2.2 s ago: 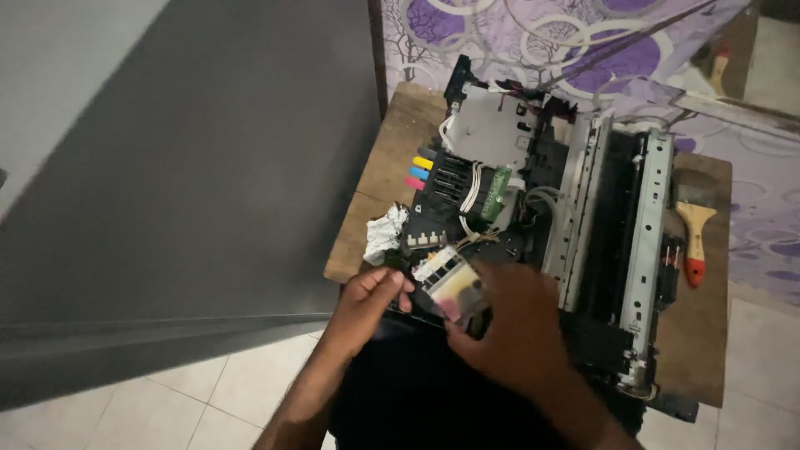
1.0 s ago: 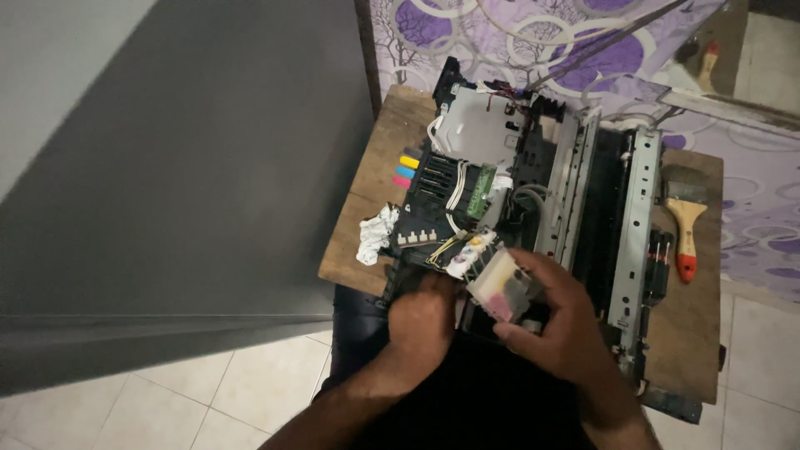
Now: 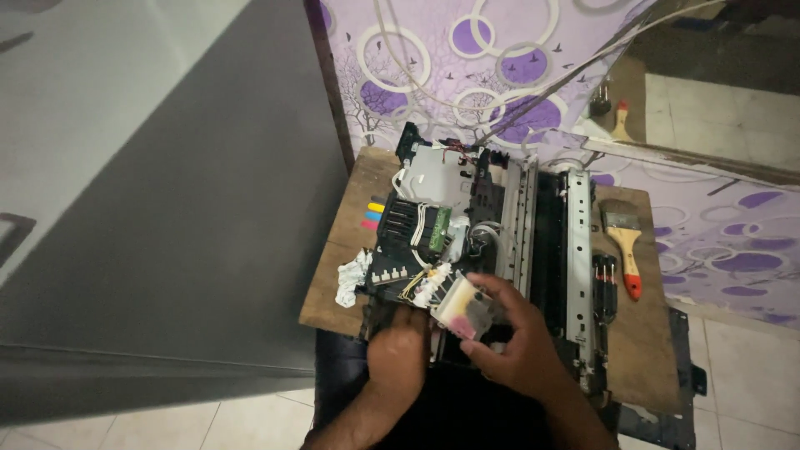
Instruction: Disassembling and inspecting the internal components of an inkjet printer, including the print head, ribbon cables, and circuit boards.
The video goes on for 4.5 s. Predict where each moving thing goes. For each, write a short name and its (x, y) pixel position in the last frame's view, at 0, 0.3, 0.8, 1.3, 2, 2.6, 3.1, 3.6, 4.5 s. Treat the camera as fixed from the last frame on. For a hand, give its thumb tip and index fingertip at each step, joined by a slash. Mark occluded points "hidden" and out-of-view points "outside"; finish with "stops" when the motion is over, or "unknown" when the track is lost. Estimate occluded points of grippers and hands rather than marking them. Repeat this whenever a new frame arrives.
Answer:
opened inkjet printer chassis: (485, 260) (485, 260) (485, 260) (485, 260) (485, 260) (485, 260) (485, 260) (486, 260) (494, 283)
translucent ink damper assembly with tubes: (459, 302) (460, 303) (420, 333) (433, 338) stops
black and red multi-bit screwdriver: (605, 286) (605, 286) (605, 286) (605, 286) (605, 286) (605, 286) (613, 285) (688, 317) (689, 437)
left hand: (425, 326)/(417, 324) (414, 344)/(424, 331) (363, 348)/(366, 350) (438, 300)/(437, 304) (341, 308)/(346, 284) (350, 288)/(354, 261) (353, 298)/(358, 284) (355, 307)/(379, 317) (432, 410)/(438, 414)
right hand: (462, 343)/(469, 281) (467, 342)/(471, 281) (428, 384)/(425, 307) (512, 369)/(525, 305) (627, 312)/(633, 313) (598, 316)/(622, 303) (607, 307)/(619, 305) (720, 346)/(671, 325) outside/(625, 407)

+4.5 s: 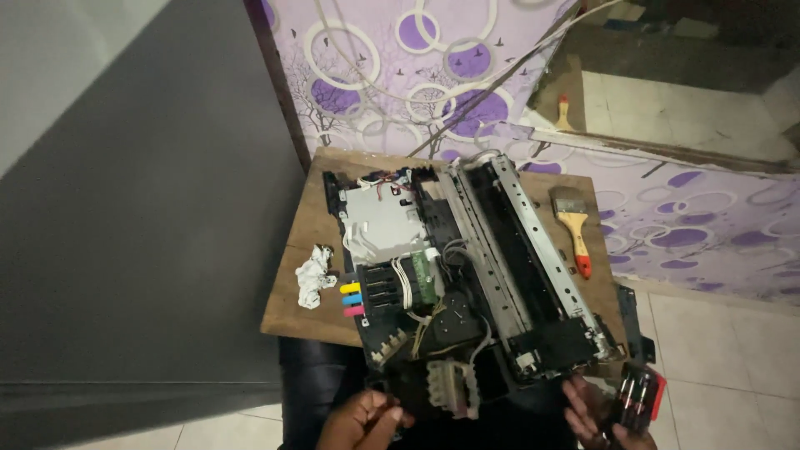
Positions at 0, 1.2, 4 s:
opened inkjet printer chassis: (452, 278) (453, 278) (433, 278)
black and red multi-bit screwdriver: (635, 402) (657, 375) (546, 364)
left hand: (397, 408)/(404, 412) (367, 349)/(318, 264) (296, 256)/(289, 233)
right hand: (614, 419)/(579, 382) (637, 380)/(599, 374) (539, 384)/(546, 355)

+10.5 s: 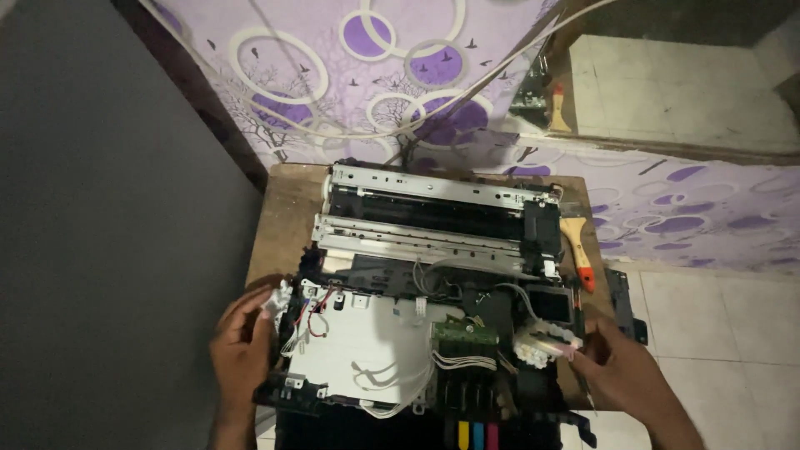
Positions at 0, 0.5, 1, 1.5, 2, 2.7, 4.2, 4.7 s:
left hand: (263, 311)/(270, 293) (273, 311)/(281, 297) (270, 311)/(276, 293) (272, 313)/(281, 297) (274, 311)/(282, 296) (276, 311)/(284, 296) (276, 310)/(281, 293) (272, 322)/(289, 291)
right hand: (566, 351)/(583, 335) (579, 352)/(585, 300) (603, 338)/(613, 304) (560, 364)/(559, 334) (568, 359)/(564, 324) (562, 360)/(569, 342) (596, 347)/(620, 312) (577, 340)/(578, 305)

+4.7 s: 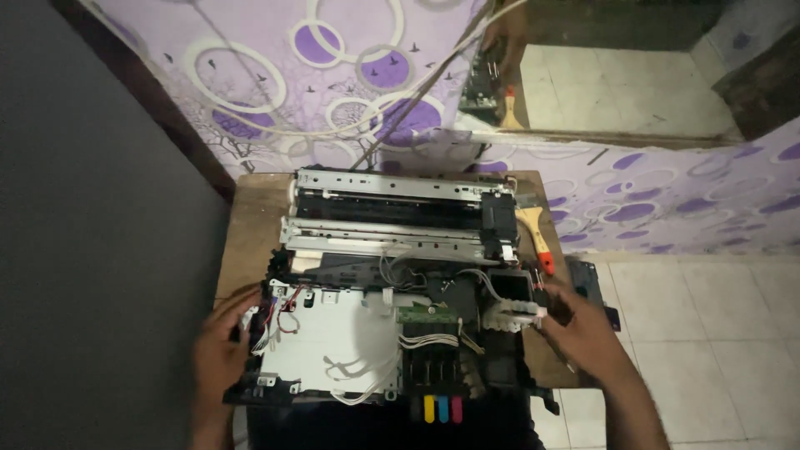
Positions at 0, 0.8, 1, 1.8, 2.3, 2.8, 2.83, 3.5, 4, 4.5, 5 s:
black and red multi-bit screwdriver: (545, 292) (543, 278) (547, 267) (544, 274) (537, 270) (528, 277) (528, 278) (539, 282) (538, 283) (536, 272) (536, 272)
left hand: (243, 324)/(258, 292) (232, 323)/(225, 284) (238, 324)/(222, 289) (219, 332)/(196, 300) (225, 342)/(218, 297) (224, 341)/(223, 302) (221, 343)/(225, 303) (235, 396)/(228, 352) (267, 394)/(250, 359) (271, 401)/(246, 378) (235, 421)/(236, 391)
right hand: (538, 316)/(538, 284) (548, 315)/(554, 290) (549, 323)/(550, 293) (533, 315)/(541, 291) (538, 317)/(544, 269) (532, 324)/(539, 258) (531, 324)/(537, 262) (536, 324)/(552, 271) (547, 298)/(553, 270) (560, 310)/(565, 287) (521, 328)/(525, 304)

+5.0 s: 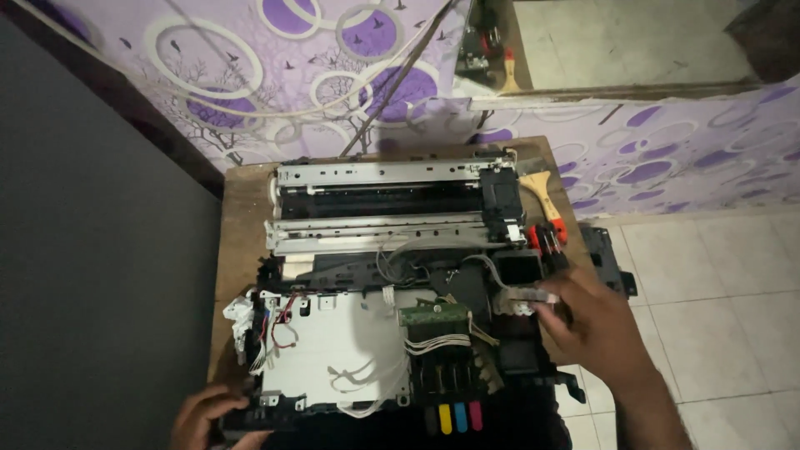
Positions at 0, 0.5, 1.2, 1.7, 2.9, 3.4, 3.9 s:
black and red multi-bit screwdriver: (549, 249) (549, 249) (553, 256) (560, 256) (611, 272) (561, 240) (537, 227)
left hand: (246, 429)/(244, 397) (210, 416)/(161, 370) (220, 349)/(176, 335) (223, 346)/(198, 327) (227, 349)/(200, 333) (226, 351)/(203, 333) (225, 346)/(209, 330)
right hand: (537, 315)/(540, 289) (540, 310)/(540, 276) (563, 272)/(575, 253) (565, 277)/(564, 263) (597, 316)/(635, 254) (569, 243)/(544, 230) (496, 263)/(521, 219)

